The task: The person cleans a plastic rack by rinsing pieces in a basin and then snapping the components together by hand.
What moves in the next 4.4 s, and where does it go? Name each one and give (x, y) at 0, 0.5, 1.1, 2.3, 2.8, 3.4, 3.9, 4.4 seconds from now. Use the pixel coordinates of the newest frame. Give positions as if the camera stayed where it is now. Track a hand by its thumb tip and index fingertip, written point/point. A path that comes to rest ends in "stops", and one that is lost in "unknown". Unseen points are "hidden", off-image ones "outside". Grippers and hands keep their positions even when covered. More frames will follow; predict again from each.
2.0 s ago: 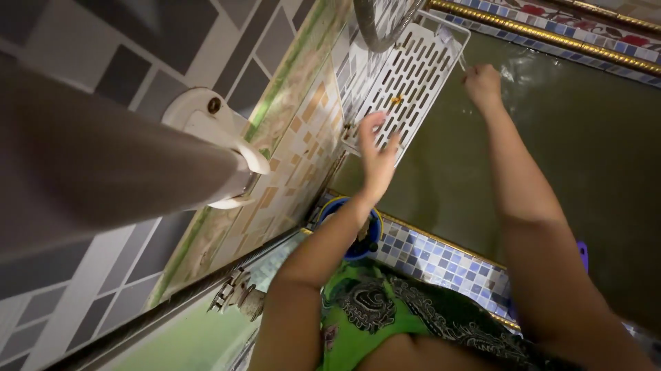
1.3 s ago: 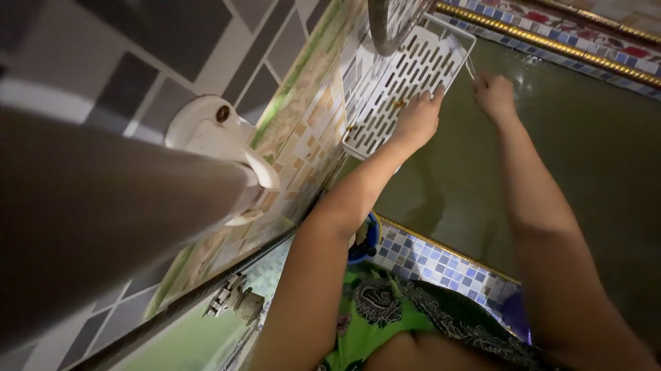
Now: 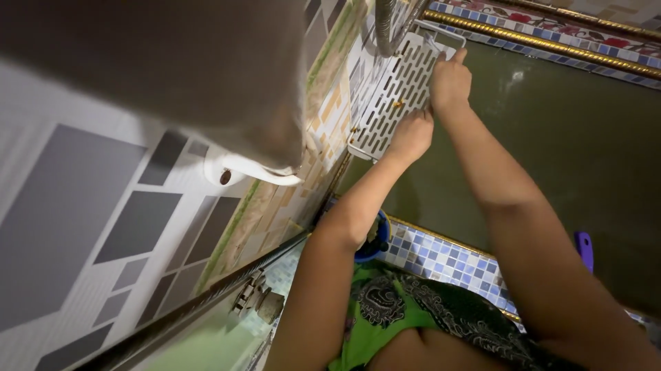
clear toothbrush with lilac head: (442, 54) (484, 79) (463, 94) (456, 100) (453, 102) (493, 182) (516, 83) (500, 138)
left hand: (424, 122)/(428, 108) (425, 121)/(428, 94) (421, 112)/(427, 69) (423, 106)/(431, 60) (426, 105)/(434, 62) (425, 70)/(427, 64) (423, 65)/(422, 70) (401, 87)/(403, 75)
right hand: (444, 65)/(448, 53) (501, 101)/(495, 86) (478, 105)/(471, 96) (465, 128)/(463, 109) (458, 126)/(456, 114) (491, 162)/(486, 153) (482, 94)/(482, 90) (472, 149)/(470, 132)

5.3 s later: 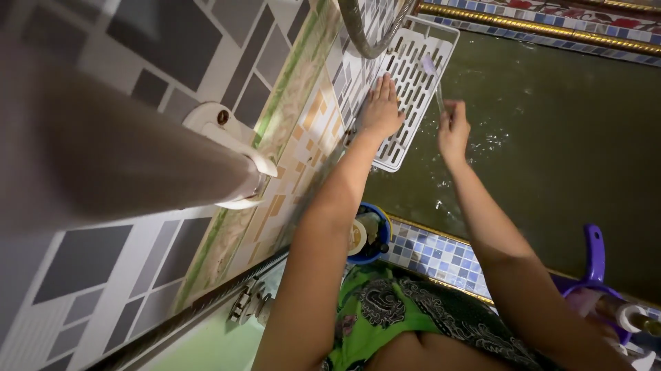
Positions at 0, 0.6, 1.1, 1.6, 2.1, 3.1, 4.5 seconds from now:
clear toothbrush with lilac head: (438, 91) (424, 64) (420, 72) (467, 97) (428, 51) (412, 58) (419, 68)
left hand: (400, 112)/(389, 80) (398, 116)/(386, 82) (397, 115)/(386, 82) (398, 119)/(389, 85) (395, 134)/(383, 99) (394, 136)/(384, 106) (389, 131)/(384, 120)
right hand: (445, 115)/(446, 104) (438, 94)/(430, 74) (435, 103)/(427, 80) (482, 118)/(481, 102) (426, 77)/(433, 58) (406, 84)/(417, 61) (418, 95)/(426, 72)

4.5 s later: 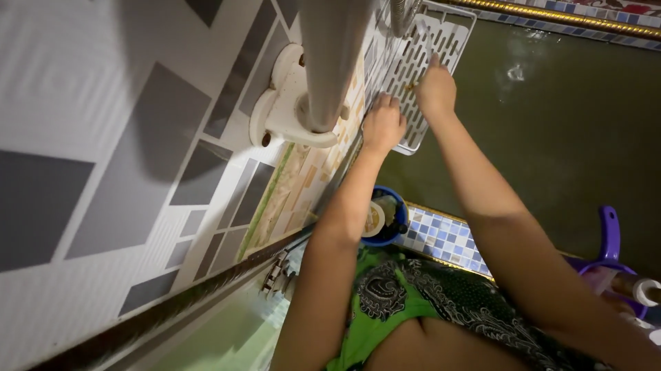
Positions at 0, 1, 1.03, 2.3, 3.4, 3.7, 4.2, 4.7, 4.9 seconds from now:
clear toothbrush with lilac head: (430, 49) (414, 54) (414, 56) (410, 53) (426, 58) (410, 65) (417, 60) (415, 51) (413, 64)
left hand: (400, 114)/(394, 104) (394, 108)/(392, 90) (393, 108)/(391, 90) (391, 111)/(388, 85) (394, 114)/(391, 96) (393, 113)/(394, 99) (391, 114)/(389, 94) stops
right hand: (428, 77)/(437, 53) (412, 81)/(420, 58) (411, 81)/(421, 58) (407, 85)/(416, 53) (424, 86)/(433, 63) (411, 86)/(421, 67) (414, 83)/(423, 61) (411, 76)/(422, 54) (413, 93)/(422, 65)

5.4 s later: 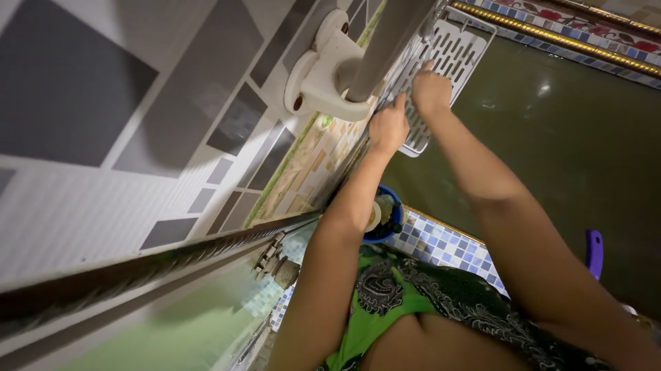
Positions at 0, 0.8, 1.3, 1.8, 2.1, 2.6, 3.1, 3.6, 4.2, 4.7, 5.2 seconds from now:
clear toothbrush with lilac head: (430, 58) (430, 56) (447, 55) (437, 69) (446, 50) (433, 63) (423, 74) (428, 68) (414, 87) (416, 89) (420, 82)
right hand: (424, 85)/(437, 61) (425, 88)/(438, 60) (446, 74)/(454, 68) (435, 92)/(445, 70) (441, 63)/(446, 64) (431, 81)/(438, 76) (411, 95)/(424, 91) (428, 93)/(434, 87) (422, 114)/(427, 93) (424, 112)/(428, 89) (427, 94)/(428, 94)

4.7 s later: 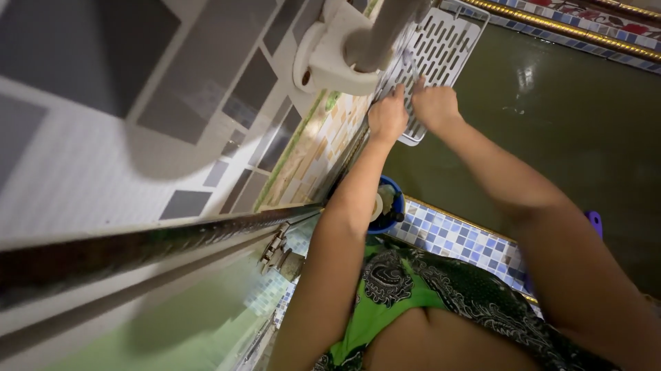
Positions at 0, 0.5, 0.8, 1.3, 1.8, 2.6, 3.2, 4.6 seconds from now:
clear toothbrush with lilac head: (414, 75) (418, 68) (406, 66) (410, 64) (414, 52) (428, 45) (427, 54) (427, 45)
left hand: (399, 104)/(400, 89) (398, 105)/(399, 91) (403, 101)/(400, 96) (406, 102)/(400, 99) (397, 107)/(396, 103) (407, 102)/(404, 100) (407, 100)/(406, 96) (403, 99)/(403, 81)
right hand: (422, 99)/(425, 75) (425, 80)/(426, 80) (407, 74)/(405, 77) (402, 83)/(403, 84) (406, 78)/(413, 70) (426, 74)/(434, 50) (424, 80)/(434, 60) (417, 67)/(432, 44)

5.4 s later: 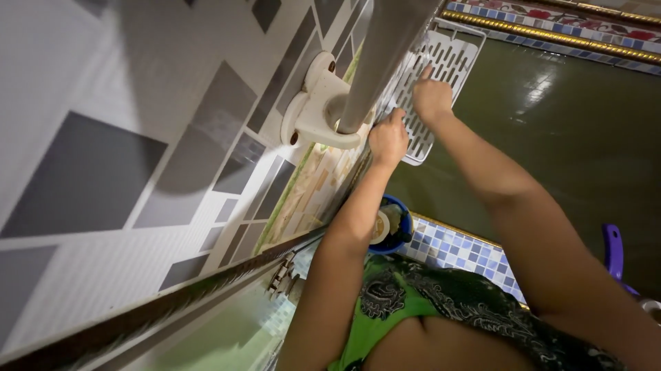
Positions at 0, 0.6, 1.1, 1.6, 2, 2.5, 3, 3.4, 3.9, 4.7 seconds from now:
clear toothbrush with lilac head: (427, 64) (416, 91) (414, 87) (436, 65) (418, 93) (444, 70) (431, 79) (427, 75) (424, 88) (424, 74)
right hand: (425, 94)/(433, 65) (421, 121)/(428, 96) (410, 108)/(419, 99) (439, 83)/(442, 82) (424, 122)/(429, 96) (448, 86)/(451, 85) (423, 102)/(436, 78) (424, 97)/(433, 80) (419, 113)/(430, 96) (420, 78)/(420, 81)

